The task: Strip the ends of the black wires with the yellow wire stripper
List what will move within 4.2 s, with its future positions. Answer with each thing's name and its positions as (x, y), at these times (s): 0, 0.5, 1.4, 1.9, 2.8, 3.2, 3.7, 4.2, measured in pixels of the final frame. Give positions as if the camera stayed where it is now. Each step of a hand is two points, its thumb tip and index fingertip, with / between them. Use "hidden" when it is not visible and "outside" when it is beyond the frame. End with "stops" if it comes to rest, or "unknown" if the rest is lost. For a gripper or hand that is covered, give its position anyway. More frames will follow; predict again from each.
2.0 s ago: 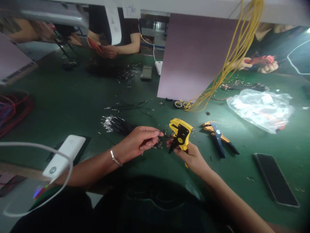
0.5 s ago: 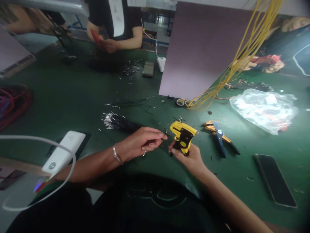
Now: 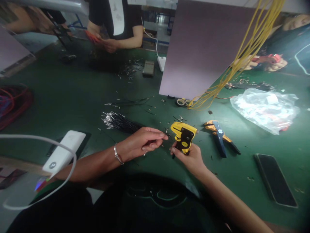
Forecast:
yellow wire stripper: (185, 142) (185, 143) (184, 138) (182, 136) (180, 142) (177, 147) stops
small bunch of black wires: (166, 136) (166, 135) (167, 133) (165, 132) (157, 126) (157, 129) stops
left hand: (166, 136)/(168, 140) (166, 136)/(167, 140) (166, 133)/(168, 136) (166, 133)/(167, 135) (156, 125)/(157, 128) (158, 127)/(158, 130) stops
right hand: (172, 148)/(173, 148) (173, 147)/(176, 150) (175, 144)/(177, 147) (175, 144)/(176, 146) (173, 155)/(170, 150) (171, 161)/(167, 158) (169, 161)/(167, 159) (169, 159)/(169, 158)

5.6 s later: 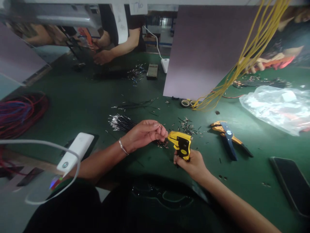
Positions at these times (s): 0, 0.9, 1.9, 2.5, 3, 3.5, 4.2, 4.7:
small bunch of black wires: (163, 131) (157, 125) (160, 129) (161, 130) (161, 128) (158, 128) (160, 128) (162, 132)
left hand: (162, 127)/(159, 133) (156, 119)/(154, 125) (160, 123)/(158, 130) (162, 126)/(158, 135) (161, 123)/(157, 132) (159, 122)/(155, 131) (159, 123)/(155, 132) (163, 127)/(158, 137)
right hand: (176, 157)/(176, 159) (172, 159)/(171, 156) (171, 161)/(172, 161) (171, 158)/(172, 159) (172, 157)/(172, 157) (174, 161)/(174, 162) (173, 162)/(174, 161) (173, 157)/(173, 158)

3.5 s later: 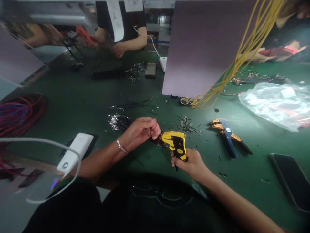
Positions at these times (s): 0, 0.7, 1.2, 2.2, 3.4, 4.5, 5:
yellow wire stripper: (180, 150) (181, 148) (179, 147) (179, 146) (179, 147) (186, 148) (183, 148)
small bunch of black wires: (157, 127) (159, 127) (161, 131) (158, 129) (157, 129) (152, 123) (152, 123)
left hand: (158, 121)/(154, 130) (158, 122)/(154, 131) (162, 126)/(158, 136) (161, 123)/(155, 133) (160, 124)/(154, 133) (154, 119)/(151, 128) (154, 120)/(151, 129)

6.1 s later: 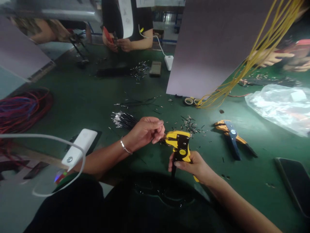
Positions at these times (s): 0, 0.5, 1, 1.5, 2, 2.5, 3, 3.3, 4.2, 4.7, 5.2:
yellow wire stripper: (183, 151) (183, 151) (184, 151) (181, 148) (180, 147) (180, 148) (181, 146) (194, 139) (168, 160) (167, 165) (170, 158)
small bunch of black wires: (163, 127) (163, 128) (164, 128) (166, 133) (164, 131) (162, 128) (160, 128) (161, 127) (160, 128) (162, 137) (165, 142)
left hand: (165, 123)/(159, 132) (165, 122)/(158, 132) (165, 123)/(159, 132) (170, 130)/(164, 141) (168, 128)/(163, 138) (166, 124)/(161, 133) (165, 124)/(160, 133) (163, 122)/(157, 132) (162, 123)/(159, 134) (165, 135)/(161, 145) (168, 141)/(161, 150)
right hand: (174, 163)/(171, 161) (173, 164)/(173, 162) (172, 162)/(174, 162) (173, 159)/(173, 159) (174, 157)/(176, 160) (175, 157)/(176, 161) (174, 159)/(174, 159) (184, 147)/(184, 147) (169, 170)/(177, 174) (170, 169)/(180, 169) (178, 151)/(177, 156)

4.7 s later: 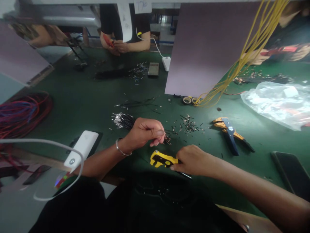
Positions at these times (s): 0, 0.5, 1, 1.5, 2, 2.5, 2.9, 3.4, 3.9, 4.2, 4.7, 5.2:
yellow wire stripper: (168, 162) (171, 155) stops
small bunch of black wires: (163, 135) (165, 140) (167, 143) (167, 142) (168, 141) (172, 143) (171, 140) (167, 135) (168, 138) (171, 140) (172, 143) (173, 144)
left hand: (166, 133)/(162, 142) (168, 139)/(162, 147) (170, 141)/(163, 148) (170, 135)/(164, 145) (170, 132)/(164, 143) (175, 140)/(169, 150) (172, 135)/(166, 145) (166, 126)/(162, 136) (168, 129)/(163, 138) (172, 133)/(165, 143) (175, 138)/(167, 147) (176, 139)/(167, 148)
right hand: (171, 167)/(181, 167) (178, 149)/(178, 153) (170, 145)/(166, 149) (170, 148)/(168, 150) (171, 147)/(169, 148) (176, 147)/(173, 152) (178, 145)/(176, 150) (171, 146)/(170, 147) (172, 146)/(170, 149) (176, 145)/(175, 151) (177, 145)/(179, 155) (177, 144)/(179, 155)

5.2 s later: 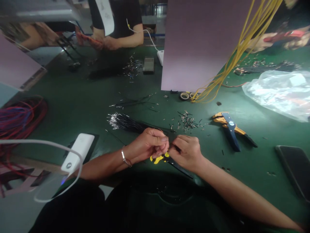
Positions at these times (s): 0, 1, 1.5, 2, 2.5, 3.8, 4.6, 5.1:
small bunch of black wires: (168, 144) (168, 144) (168, 140) (163, 130) (171, 132) (172, 136) (169, 137) (170, 139)
left hand: (170, 139)/(161, 150) (170, 138)/(162, 149) (167, 134)/(160, 144) (155, 115)/(156, 123) (164, 129)/(165, 117) (167, 138)/(173, 138) (168, 138)/(170, 141) (167, 141)/(169, 145)
right hand: (173, 144)/(176, 155) (174, 143)/(175, 151) (174, 141)/(175, 149) (171, 141)/(169, 143) (175, 137)/(173, 140) (175, 138)/(173, 138) (173, 139)/(168, 140) (175, 139)/(173, 145)

